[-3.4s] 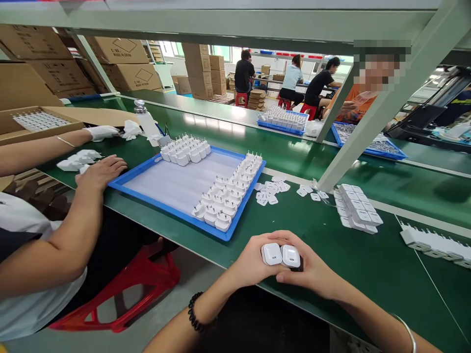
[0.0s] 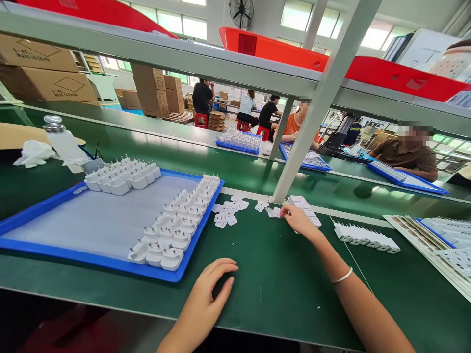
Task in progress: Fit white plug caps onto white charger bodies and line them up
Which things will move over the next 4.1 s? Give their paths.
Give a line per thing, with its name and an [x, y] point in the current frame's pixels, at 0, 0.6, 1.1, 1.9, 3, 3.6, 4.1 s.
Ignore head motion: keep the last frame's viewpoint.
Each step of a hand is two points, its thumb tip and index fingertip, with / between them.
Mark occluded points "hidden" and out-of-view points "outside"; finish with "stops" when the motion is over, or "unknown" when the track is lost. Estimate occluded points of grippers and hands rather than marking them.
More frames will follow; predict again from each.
white plug cap: hidden hidden [253, 207] [231, 268] [271, 214] [259, 205] [257, 210]
white plug cap: [271, 213] [271, 213] [271, 213] [275, 224] [276, 224] hidden hidden
left hand: [231, 279]/[240, 274] [260, 225]/[259, 222] [258, 208]/[256, 211] [239, 263]/[242, 260] [278, 209]/[280, 212] [263, 208]/[263, 200] [255, 208]/[261, 202]
right hand: [280, 215]/[281, 220] [279, 227]/[279, 228] [277, 223]/[282, 228] [271, 218]/[272, 215] [274, 217]/[274, 213] [293, 216]/[279, 211] [348, 225]/[357, 223]

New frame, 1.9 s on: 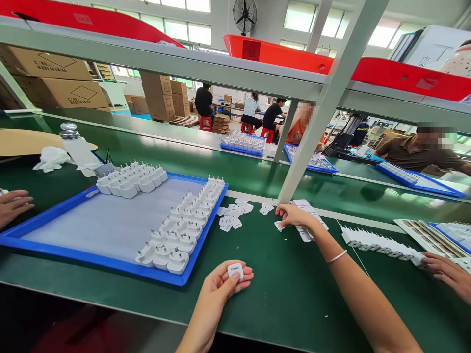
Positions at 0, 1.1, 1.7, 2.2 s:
white plug cap: [235, 271] [275, 215] [263, 206] [261, 211]
left hand: [244, 266]/[247, 263] [283, 210]/[284, 213] [267, 209]/[267, 201] [259, 209]/[265, 204]
right hand: [275, 220]/[277, 217] [278, 218]/[278, 215] [298, 218]/[283, 213] [356, 228]/[365, 225]

